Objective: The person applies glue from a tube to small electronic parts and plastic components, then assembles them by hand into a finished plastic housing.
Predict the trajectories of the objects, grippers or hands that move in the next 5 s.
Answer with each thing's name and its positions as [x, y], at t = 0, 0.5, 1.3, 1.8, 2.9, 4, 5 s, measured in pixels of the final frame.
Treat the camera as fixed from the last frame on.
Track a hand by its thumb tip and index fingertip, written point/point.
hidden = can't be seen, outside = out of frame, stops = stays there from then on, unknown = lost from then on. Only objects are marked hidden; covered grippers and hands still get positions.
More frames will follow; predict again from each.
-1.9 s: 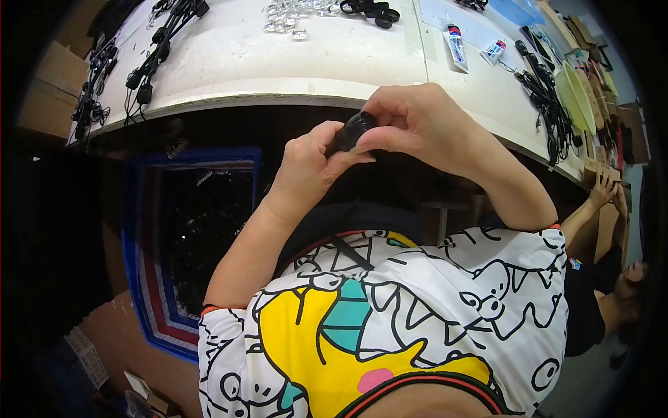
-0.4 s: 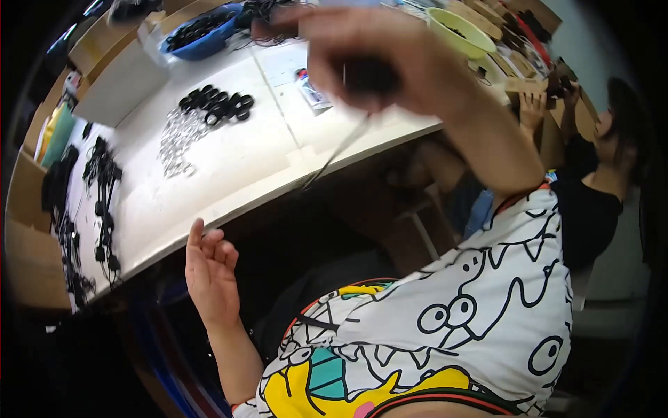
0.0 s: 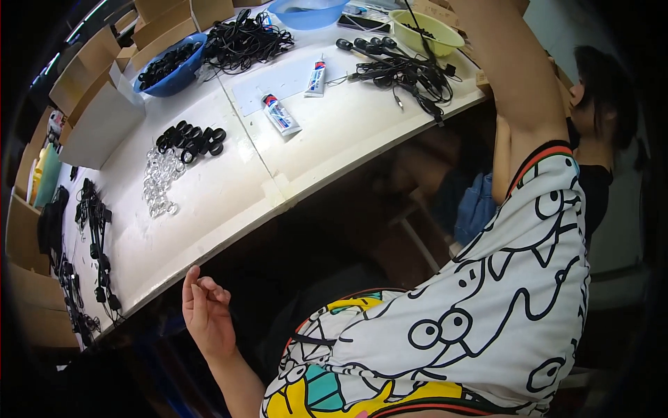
black capped lamp with cable: [415, 23] [406, 53] hidden hidden hidden hidden hidden
strip of small white LED boards: hidden hidden [168, 331] [143, 347] [127, 343] hidden [123, 328]
left hand: [193, 286]/[195, 265] [167, 315]/[161, 303] [157, 337]/[161, 335] [134, 363]/[137, 358] [128, 350]/[126, 341] [111, 332]/[113, 328] [122, 334]/[121, 326]
right hand: outside [411, 52]/[408, 44] [180, 331]/[172, 325] [142, 334]/[147, 333] [118, 326]/[114, 318] [111, 324]/[115, 324] [119, 319]/[117, 311]

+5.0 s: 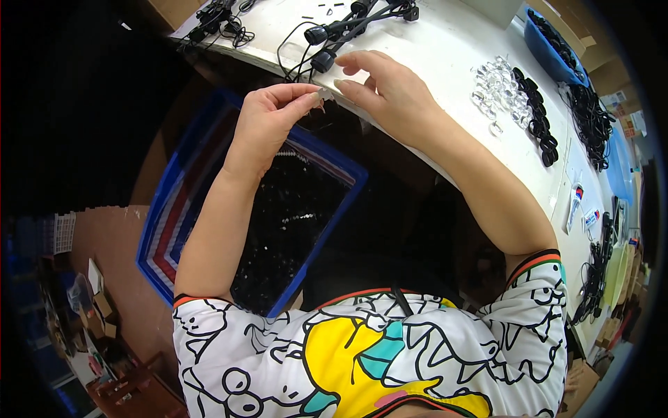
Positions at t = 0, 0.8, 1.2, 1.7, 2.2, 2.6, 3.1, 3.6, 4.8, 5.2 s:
black open lamp housing with cable: [323, 61] [323, 61] [323, 61] [323, 61] [323, 61] [323, 61] [316, 35] [235, 28] [491, 217] [458, 195]
strip of small white LED boards: [325, 95] [321, 81] [328, 89] [330, 90] hidden hidden hidden hidden hidden hidden
small white wired LED board: hidden hidden hidden hidden [291, 37] [349, 79] hidden hidden hidden hidden
left hand: [317, 97]/[321, 91] [316, 84]/[316, 77] [317, 92]/[320, 90] [328, 90]/[326, 93] [301, 41]/[297, 30] [345, 84]/[340, 83] [319, 42]/[318, 47] [229, 1]/outside [487, 202]/[506, 191] [495, 242]/[505, 205]
right hand: [345, 88]/[347, 79] [349, 85]/[359, 86] [338, 86]/[337, 94] [345, 92]/[351, 93] [332, 81]/[330, 83] [363, 74]/[344, 60] [359, 84]/[348, 85] [414, 60]/[401, 46] [502, 267]/[501, 259] [447, 268]/[465, 242]

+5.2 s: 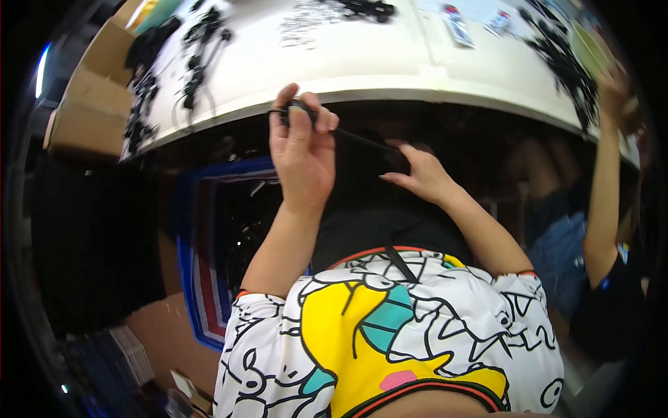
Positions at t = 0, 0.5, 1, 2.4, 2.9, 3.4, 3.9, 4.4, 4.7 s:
black open lamp housing with cable: [297, 113] [248, 113] [330, 130] hidden hidden hidden hidden hidden hidden
small white wired LED board: hidden [233, 93] [274, 101] [404, 148] [407, 139] [409, 130] [402, 123] [397, 126] [397, 121]
left hand: [295, 112]/[293, 85] [213, 118]/[222, 88] [334, 134]/[345, 107] [399, 148]/[396, 147] [403, 140]/[404, 138] [400, 126]/[401, 134] [400, 124]/[401, 129] [390, 126]/[394, 129] [390, 122]/[391, 122]
right hand: [389, 177]/[392, 145] [396, 173]/[389, 165] [386, 138]/[376, 114] [420, 149]/[421, 152] [416, 144]/[415, 150] [424, 136]/[419, 128] [418, 137]/[420, 128] [413, 137]/[410, 129] [404, 129]/[400, 125]

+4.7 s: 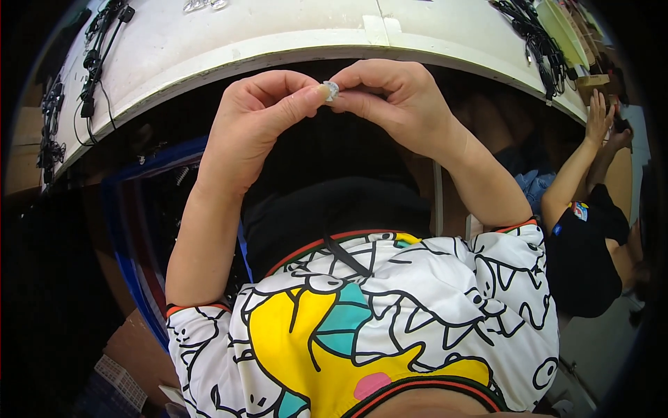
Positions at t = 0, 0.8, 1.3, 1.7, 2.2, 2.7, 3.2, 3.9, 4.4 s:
black open lamp housing with cable: hidden [282, 85] [277, 66] [293, 105] [299, 143] [287, 123] [274, 115] [274, 130] [279, 133]
large white glue tube: outside outside outside [351, 66] [352, 107] [339, 126] [330, 125] [335, 148] [337, 150]
left hand: [320, 95]/[322, 94] [308, 81]/[312, 77] [317, 66]/[315, 54] [344, 110]/[338, 97] [341, 145]/[334, 135] [326, 119]/[322, 95] [310, 108]/[305, 89] [321, 132]/[314, 114] [326, 136]/[320, 123]
right hand: [339, 102]/[333, 95] [363, 118]/[361, 118] outside [358, 75]/[353, 61] [345, 111]/[340, 114] [338, 99]/[342, 115] [332, 100]/[327, 109] [321, 124]/[337, 123] [321, 127]/[339, 128]

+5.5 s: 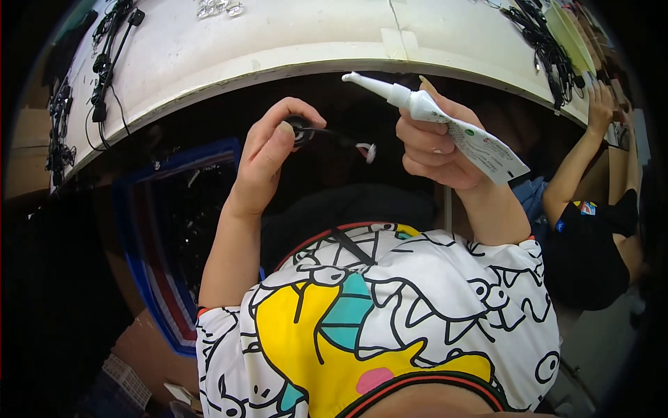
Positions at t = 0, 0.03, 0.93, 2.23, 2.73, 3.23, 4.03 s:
black open lamp housing with cable: [297, 131] [295, 132] [301, 142] [325, 112] [274, 86] [304, 71] [320, 99]
small white wired LED board: [371, 154] [363, 162] hidden [369, 58] hidden hidden [338, 75]
large white glue tube: [459, 134] [458, 135] [394, 167] [407, 25] outside stops
left hand: [307, 134]/[314, 127] [306, 133]/[314, 130] [332, 150]/[337, 135] [341, 135]/[343, 97] [297, 99]/[277, 55] [326, 87]/[307, 37] [344, 112]/[339, 65]
right hand: [426, 75]/[445, 126] [423, 77]/[443, 128] [349, 124]/[352, 165] outside/[404, 11] [353, 113]/[357, 120] [315, 161]/[309, 139] [337, 153]/[339, 155]

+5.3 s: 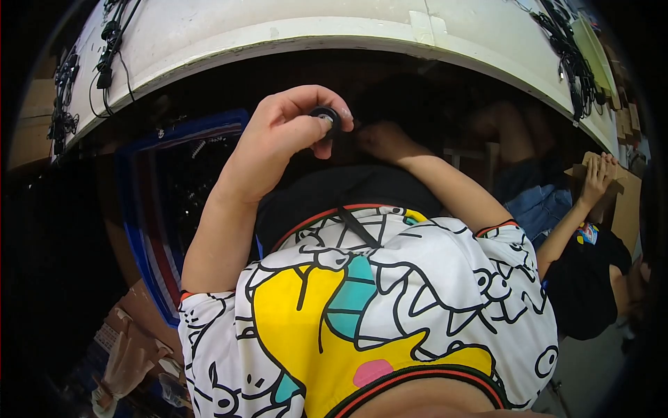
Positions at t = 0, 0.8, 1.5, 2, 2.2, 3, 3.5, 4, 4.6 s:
black open lamp housing with cable: [325, 121] [258, 78] [274, 57] [296, 52] [313, 53] [308, 59] [307, 55] [312, 56] [314, 42]
small white wired LED board: [324, 121] [258, 80] [274, 57] [297, 51] hidden hidden hidden hidden hidden
clear plastic lens: outside outside outside [302, 11] [311, 40] [306, 48] [300, 36] [311, 51] [312, 37]
left hand: [327, 128]/[346, 117] [247, 94]/[276, 63] [276, 72]/[294, 43] [303, 71]/[312, 62] [316, 67]/[328, 62] [315, 76]/[326, 67] [318, 72]/[321, 61] [312, 82]/[324, 62] [312, 67]/[324, 50]
right hand: [360, 147]/[363, 145] outside outside [313, 15]/[311, 5] [332, 43]/[318, 32] [336, 54]/[315, 38] [324, 42]/[306, 23] outside outside

